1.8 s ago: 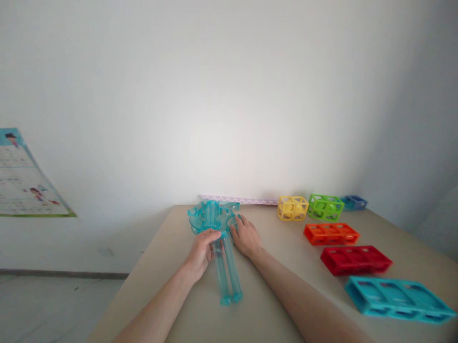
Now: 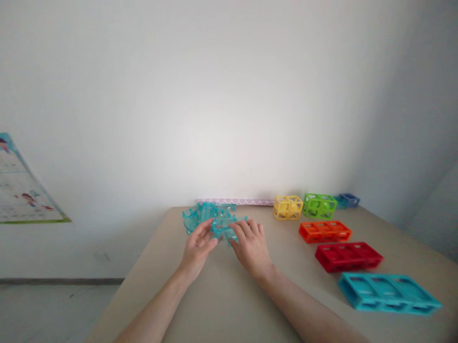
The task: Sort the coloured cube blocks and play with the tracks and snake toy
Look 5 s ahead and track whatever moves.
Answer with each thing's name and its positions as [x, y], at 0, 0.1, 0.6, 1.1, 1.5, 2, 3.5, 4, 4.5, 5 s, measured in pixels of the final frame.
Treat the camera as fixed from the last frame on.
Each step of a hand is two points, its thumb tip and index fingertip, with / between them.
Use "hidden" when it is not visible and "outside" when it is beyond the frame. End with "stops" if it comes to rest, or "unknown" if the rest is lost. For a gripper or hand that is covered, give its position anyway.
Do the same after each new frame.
clear teal straight track tube: [229, 229] [244, 221] [269, 223] stops
clear teal curved track half: hidden [229, 229] [229, 229] [229, 229] [229, 229] [230, 230] [228, 230] [224, 239] [226, 245] [228, 254]
clear teal curved track half: [219, 223] [219, 223] [219, 223] [219, 223] [219, 223] [219, 223] [220, 230] [219, 239] [216, 241] [218, 249]
left hand: [217, 238]/[212, 221] [216, 238]/[213, 220] [209, 234]/[214, 230] [203, 232]/[208, 229] [205, 231]/[208, 230] [207, 232]/[207, 226] [223, 244]/[218, 227] [220, 246]/[220, 237] [217, 236]/[212, 245] [221, 237]/[219, 234]
right hand: [233, 237]/[229, 226] [245, 227]/[241, 218] [269, 229]/[265, 223] [263, 232]/[265, 227] [261, 229]/[257, 220] [231, 245]/[234, 241] [238, 242]/[228, 242] [231, 248]/[224, 246] [234, 247]/[228, 246] [224, 246]/[229, 250]

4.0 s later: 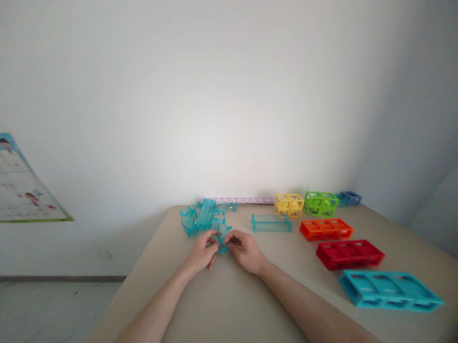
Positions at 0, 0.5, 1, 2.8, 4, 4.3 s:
clear teal curved track half: [225, 237] [227, 243] [229, 252] [214, 250] [225, 252] [224, 257]
clear teal curved track half: [220, 237] [217, 239] [220, 247] [207, 251] [218, 254] [219, 259]
left hand: [221, 244]/[221, 236] [218, 234]/[213, 243] [222, 235]/[220, 232] unknown
right hand: [232, 246]/[226, 244] [236, 245]/[229, 244] [225, 244]/[231, 248] [231, 256]/[219, 257] [224, 242]/[222, 235] [222, 247]/[219, 238]

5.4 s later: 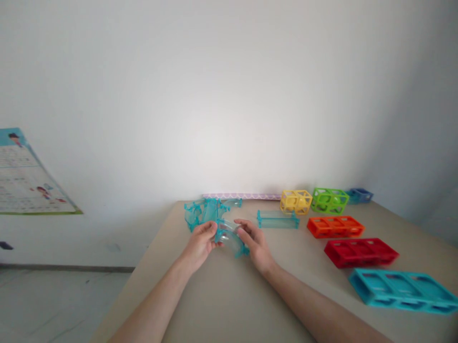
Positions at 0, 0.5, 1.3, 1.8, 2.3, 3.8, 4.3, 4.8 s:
clear teal curved track half: [233, 239] [224, 224] [228, 222] [228, 224] [237, 236] [291, 240] [287, 239] [287, 239]
clear teal curved track half: [230, 243] [224, 221] [228, 219] [228, 221] [237, 233] [291, 237] [287, 236] [287, 236]
left hand: [218, 224]/[218, 228] [207, 219]/[209, 220] [208, 217]/[209, 220] [207, 217]/[207, 221] [223, 228]/[223, 231] [233, 243]/[234, 242] [211, 227]/[209, 215] [210, 225]/[203, 227]
right hand: [239, 230]/[235, 225] [244, 225]/[244, 234] [249, 222]/[251, 232] [248, 228]/[249, 235] [254, 236]/[247, 218] [261, 239]/[255, 235] [243, 248]/[233, 245] [240, 248]/[231, 247]

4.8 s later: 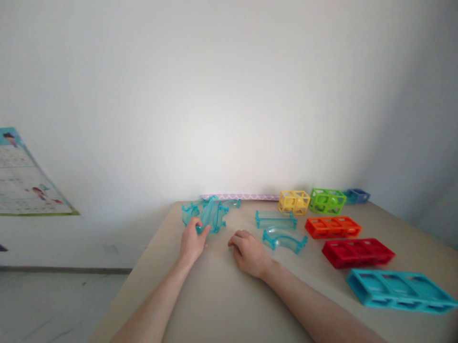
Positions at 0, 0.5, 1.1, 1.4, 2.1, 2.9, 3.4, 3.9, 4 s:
clear teal straight track half: [208, 213] [238, 231] [237, 234] [238, 233] [240, 239] [245, 245] [245, 244] [235, 234] [231, 228]
clear teal straight track half: [192, 211] [192, 211] [190, 212] [191, 210] [221, 212] [227, 236] [232, 243] [226, 234] [222, 227]
left hand: [208, 225]/[201, 227] [235, 251]/[227, 249] [192, 217]/[188, 207] [190, 216]/[188, 217] [204, 217]/[203, 224] [223, 236]/[234, 244] [234, 248]/[238, 249] [228, 242]/[231, 237] [225, 236]/[226, 231]
right hand: [238, 248]/[229, 247] [236, 228]/[236, 227] [237, 231]/[235, 230] [237, 231]/[235, 230] [239, 226]/[235, 232] [245, 222]/[240, 240] [246, 220]/[241, 237] [238, 225]/[237, 238] [235, 230]/[233, 236]

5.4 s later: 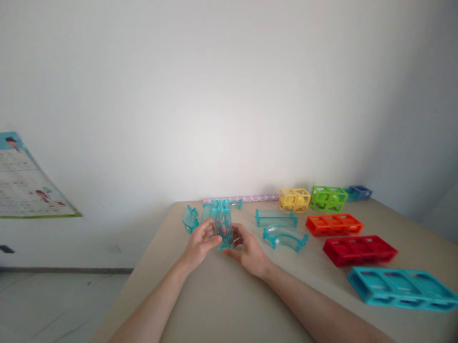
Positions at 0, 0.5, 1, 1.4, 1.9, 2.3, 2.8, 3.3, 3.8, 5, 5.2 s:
clear teal straight track half: [227, 224] [224, 237] [222, 241] [216, 229] [218, 225] [232, 238] [261, 267] [265, 270] [268, 270] [300, 273] [300, 273]
clear teal straight track half: [219, 224] [217, 238] [215, 242] [211, 234] [217, 221] [231, 233] [261, 260] [265, 263] [267, 262] [298, 265] [298, 265]
left hand: [223, 237]/[223, 225] [212, 228]/[209, 217] [212, 231]/[209, 217] [199, 220]/[199, 211] [198, 218]/[199, 210] [222, 235]/[224, 226] [235, 259]/[247, 248] [230, 270]/[244, 246] [230, 265]/[242, 254] [201, 224]/[205, 220] [194, 223]/[193, 217]
right hand: [225, 251]/[227, 230] [225, 261]/[224, 238] [224, 266]/[223, 243] [227, 253]/[228, 228] [236, 232]/[240, 219] [241, 244]/[231, 230] [213, 285]/[203, 280] [214, 284]/[206, 282] [214, 283]/[208, 281] [248, 255]/[238, 250] [230, 271]/[223, 267]

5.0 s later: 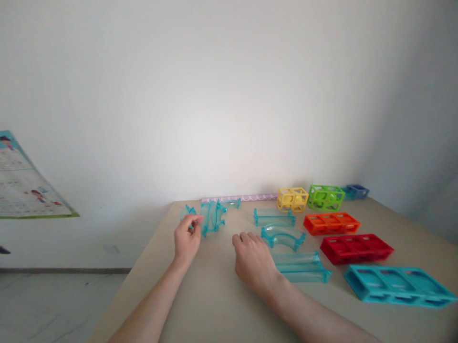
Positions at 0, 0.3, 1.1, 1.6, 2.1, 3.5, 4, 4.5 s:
clear teal curved track pair: [188, 214] [191, 219] [214, 229] [210, 244] [209, 245] [214, 248] [214, 252] [210, 253]
left hand: [198, 224]/[203, 219] [192, 222]/[191, 216] [213, 235]/[212, 218] [213, 233]/[216, 230] [214, 235]/[217, 232] [220, 247]/[221, 220] [223, 247]/[220, 227] [216, 232]/[212, 224]
right hand: [245, 254]/[236, 249] [227, 270]/[221, 266] [226, 240]/[226, 228] [225, 242]/[228, 246] [226, 247]/[220, 245] [226, 244]/[226, 249] [226, 246]/[223, 250] [226, 243]/[222, 253]

